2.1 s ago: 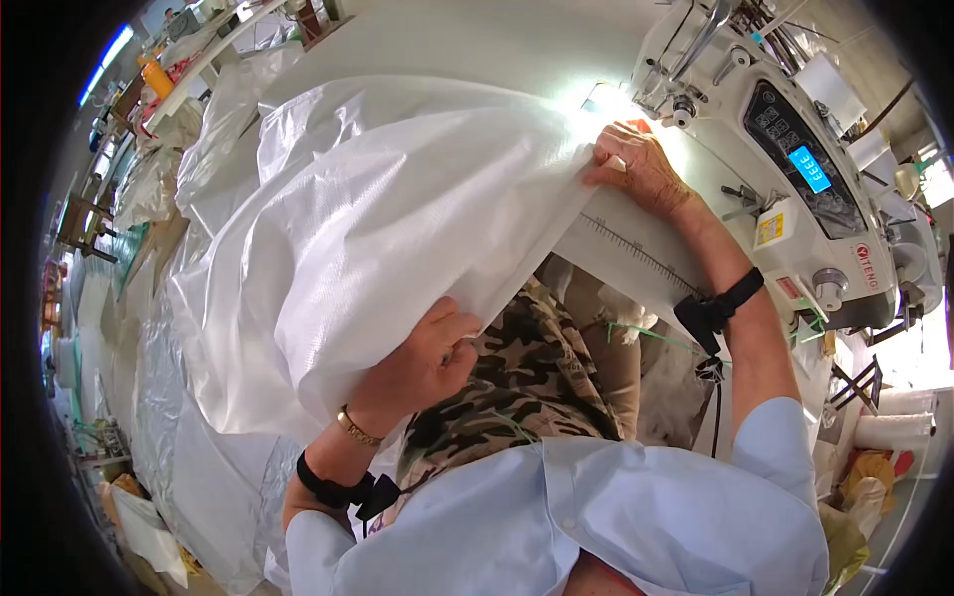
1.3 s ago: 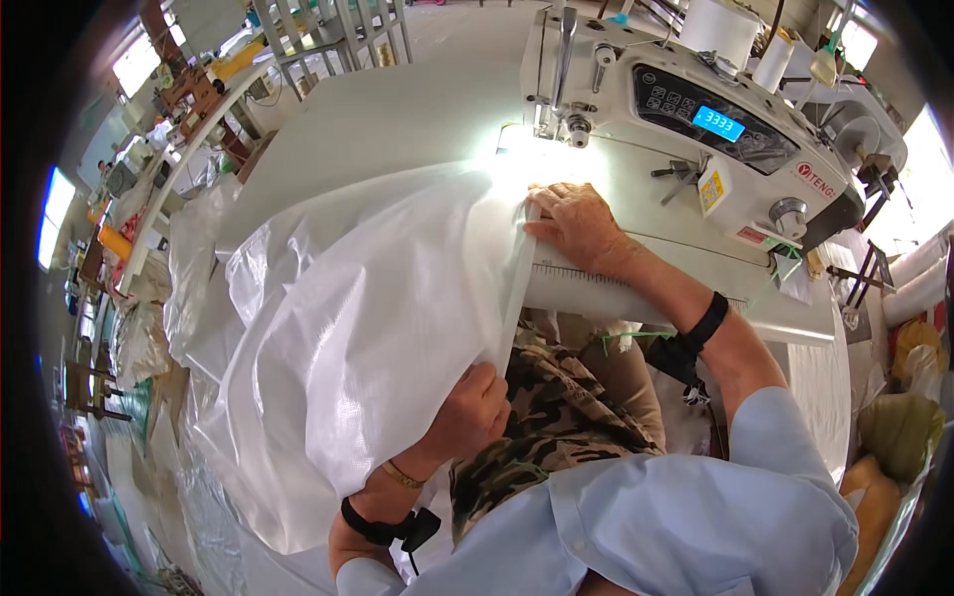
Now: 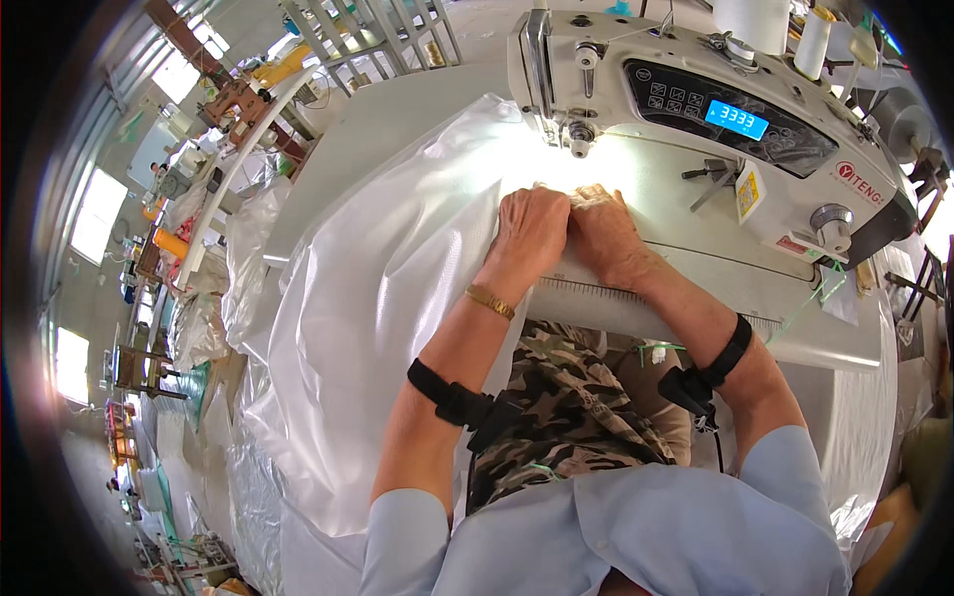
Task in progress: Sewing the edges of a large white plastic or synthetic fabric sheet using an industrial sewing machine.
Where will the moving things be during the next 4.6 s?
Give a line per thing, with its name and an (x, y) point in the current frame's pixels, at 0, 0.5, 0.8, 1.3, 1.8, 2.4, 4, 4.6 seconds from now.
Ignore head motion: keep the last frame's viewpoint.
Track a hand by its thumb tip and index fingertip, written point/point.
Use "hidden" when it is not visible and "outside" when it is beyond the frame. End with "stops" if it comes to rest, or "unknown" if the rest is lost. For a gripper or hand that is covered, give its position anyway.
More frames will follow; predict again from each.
large white woven plastic sheet: (373, 298) (398, 284) (397, 286) (425, 264) (399, 282) (444, 320) (394, 342) (404, 311)
left hand: (551, 216)/(545, 222) (541, 271)/(515, 230) (550, 289)/(516, 226) (536, 281)/(514, 230) (464, 231)/(473, 219) (430, 232)/(437, 224) (518, 410)/(506, 385) (377, 492)/(353, 468)
right hand: (569, 228)/(566, 213) (566, 222)/(572, 223) (574, 214)/(587, 210) (567, 220)/(578, 215) (535, 213)/(533, 212) (475, 234)/(477, 212) (568, 286)/(575, 277) (486, 327)/(488, 313)

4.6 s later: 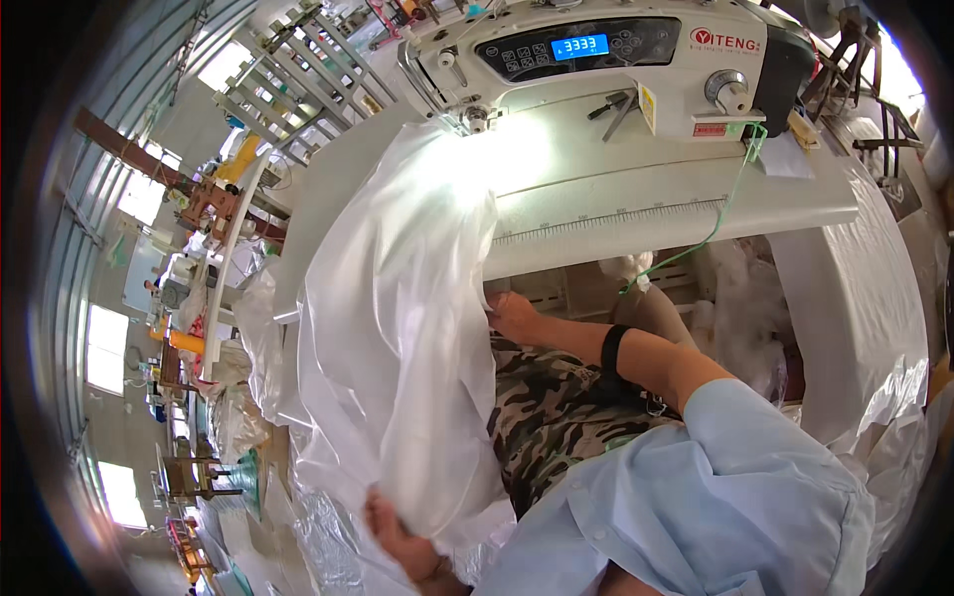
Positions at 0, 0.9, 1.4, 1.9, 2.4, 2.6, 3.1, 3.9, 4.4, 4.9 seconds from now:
large white woven plastic sheet: (400, 320) (413, 331) (411, 348) (405, 342) (410, 339) (401, 349) (399, 369) (384, 260) (391, 333) (388, 369)
left hand: (414, 486)/(388, 469) (449, 404)/(413, 383) (472, 434)/(471, 428) (501, 348)/(470, 326) (478, 314)/(477, 324) (492, 308)/(491, 326) (515, 303)/(520, 309) (440, 299)/(427, 306) (496, 352)/(493, 357) (499, 345)/(489, 323)
right hand: (481, 318)/(480, 306) (575, 348)/(574, 324) (537, 386)/(539, 378) (511, 427)/(495, 404) (609, 299)/(619, 290) (594, 320)/(610, 319) (535, 369)/(553, 360) (413, 401)/(402, 390) (536, 366)/(533, 362) (501, 278)/(498, 274)

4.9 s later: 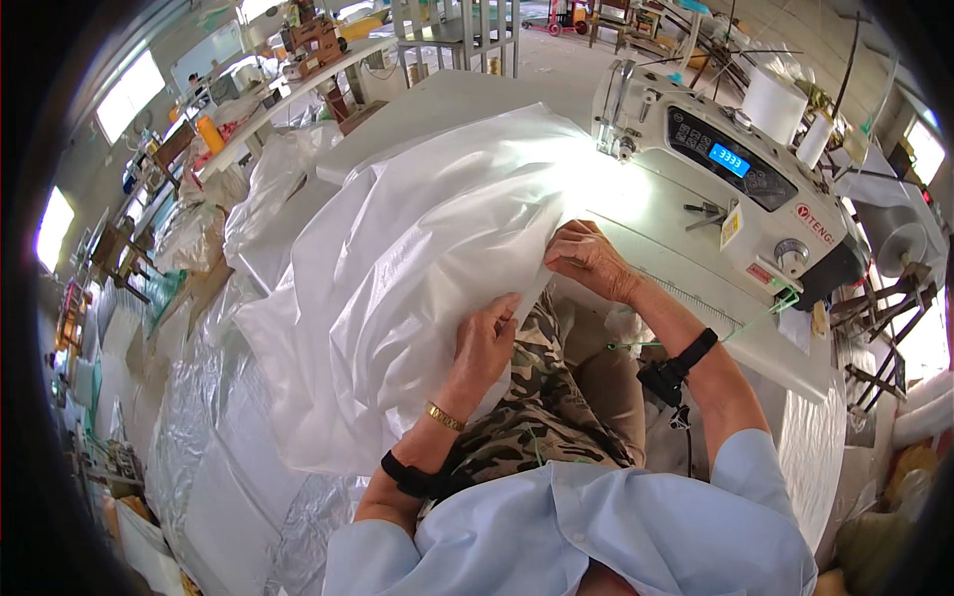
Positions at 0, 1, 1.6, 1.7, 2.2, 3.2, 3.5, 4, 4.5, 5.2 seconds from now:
large white woven plastic sheet: (405, 276) (427, 266) (452, 243) (449, 235) (441, 225) (451, 233) (440, 246) (454, 248) (456, 245) (447, 256)
left hand: (511, 321)/(515, 298) (507, 320)/(516, 300) (534, 321)/(543, 310) (537, 304)/(539, 299) (566, 242)/(563, 245) (517, 348)/(507, 326) (493, 366)/(484, 354) (476, 335)/(477, 334) (504, 317)/(502, 316) (539, 313)/(543, 304)
right hand: (551, 270)/(551, 266) (563, 255)/(574, 235) (569, 224)/(592, 211) (569, 223)/(592, 210) (577, 224)/(593, 208) (590, 217)/(595, 203) (582, 302)/(599, 287) (557, 299)/(569, 303) (569, 320)/(583, 319) (555, 303)/(558, 295)

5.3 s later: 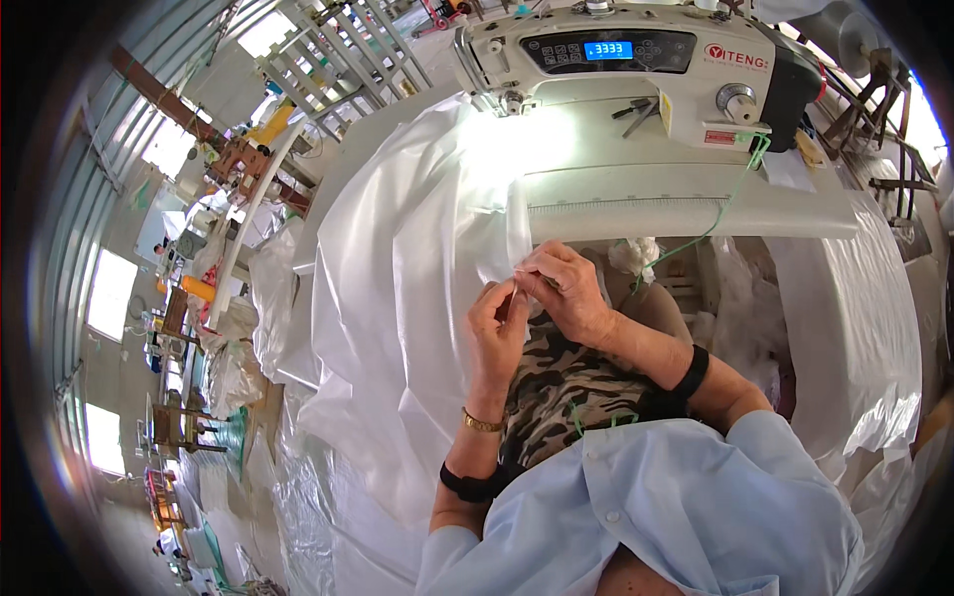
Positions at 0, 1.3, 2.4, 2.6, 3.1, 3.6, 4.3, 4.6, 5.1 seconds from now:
large white woven plastic sheet: (410, 291) (406, 259) (421, 332) (422, 336) (420, 340) (416, 342) stops
left hand: (518, 293)/(519, 282) (502, 313)/(504, 306) (515, 306)/(528, 295) (518, 298)/(536, 293) (518, 297)/(548, 299) (520, 299)/(539, 297) (518, 300)/(528, 315) (515, 296)/(526, 320) (520, 295)/(534, 329)
right hand: (523, 278)/(521, 270) (527, 342)/(525, 335) (550, 285)/(531, 281) (551, 284)/(532, 281) (552, 290)/(527, 284) (544, 289)/(522, 281) (546, 293)/(529, 289) stops

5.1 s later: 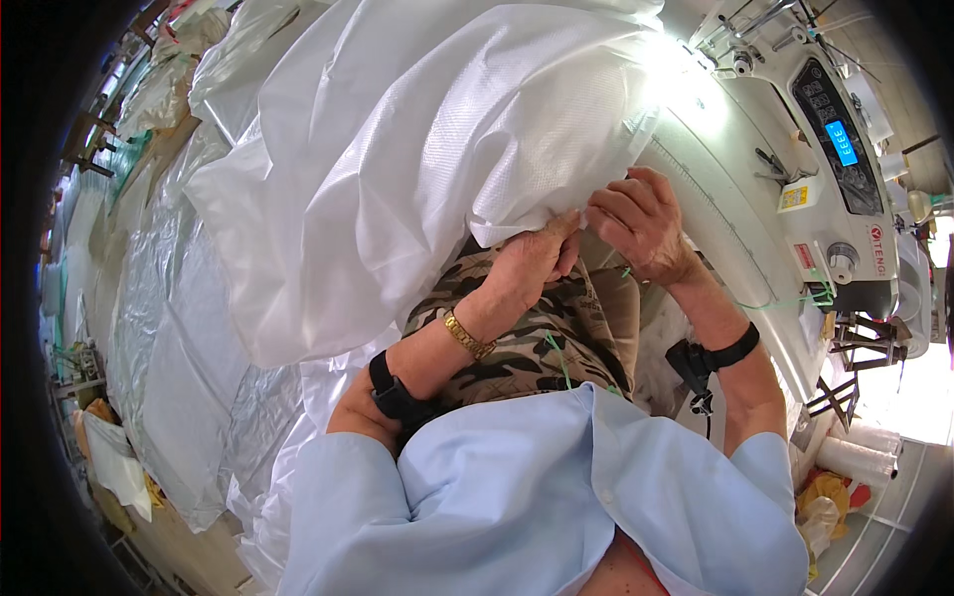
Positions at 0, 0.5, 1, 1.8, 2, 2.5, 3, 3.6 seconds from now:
large white woven plastic sheet: (405, 156) (411, 157) (433, 135) (458, 66) (470, 60) (503, 55) (506, 58) (504, 48)
left hand: (574, 207)/(565, 254) (568, 215)/(574, 247) (608, 256)/(625, 218) (576, 222)/(593, 213) (567, 201)/(576, 198) (544, 194)/(555, 201) (558, 210)/(567, 212) (589, 161)/(593, 162)
right hand: (603, 228)/(597, 215) (588, 221)/(582, 203) (598, 234)/(595, 212) (608, 174)/(615, 170) (601, 169)/(614, 160) (623, 132)/(645, 118) (629, 116)/(652, 105) (632, 116)/(656, 100)

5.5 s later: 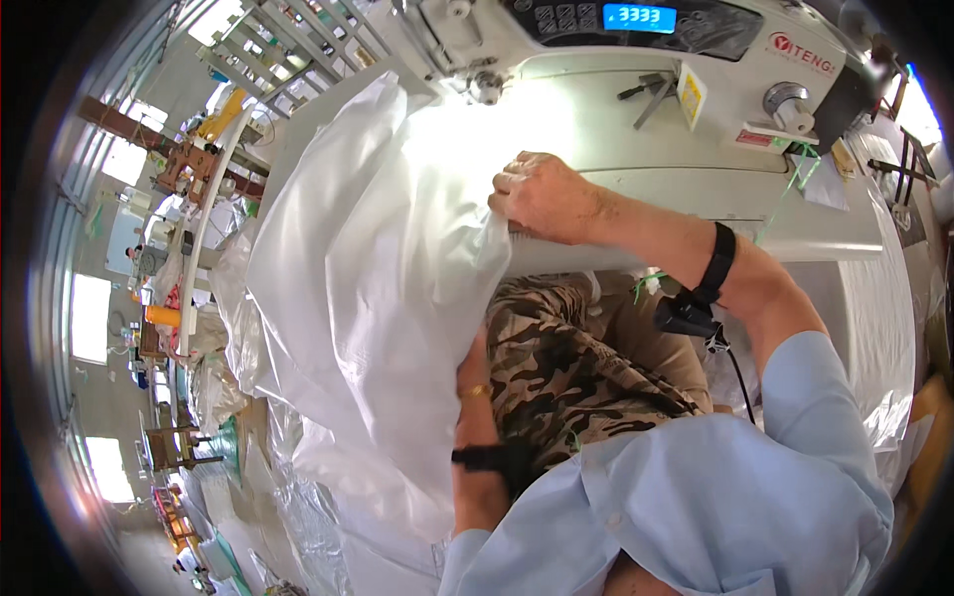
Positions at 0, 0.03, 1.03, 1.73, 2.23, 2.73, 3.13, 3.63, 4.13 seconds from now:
large white woven plastic sheet: (373, 276) (374, 278) (343, 276) (345, 289) (357, 297) (355, 291) (353, 290) (356, 277) (350, 264)
left hand: (500, 310)/(491, 308) (487, 316)/(478, 315) (478, 284)/(464, 267) (494, 316)/(481, 302) (504, 282)/(499, 264) (508, 272)/(497, 250) (501, 261)/(497, 246) (515, 278)/(520, 255) (490, 248)/(495, 258)
right hand: (511, 209)/(512, 206) (512, 209)/(513, 206) (513, 218)/(518, 206) (512, 214)/(515, 202) (510, 209)/(511, 202) (514, 206)/(513, 201) (508, 204)/(508, 202) (517, 184)/(514, 176) (508, 186)/(501, 170)

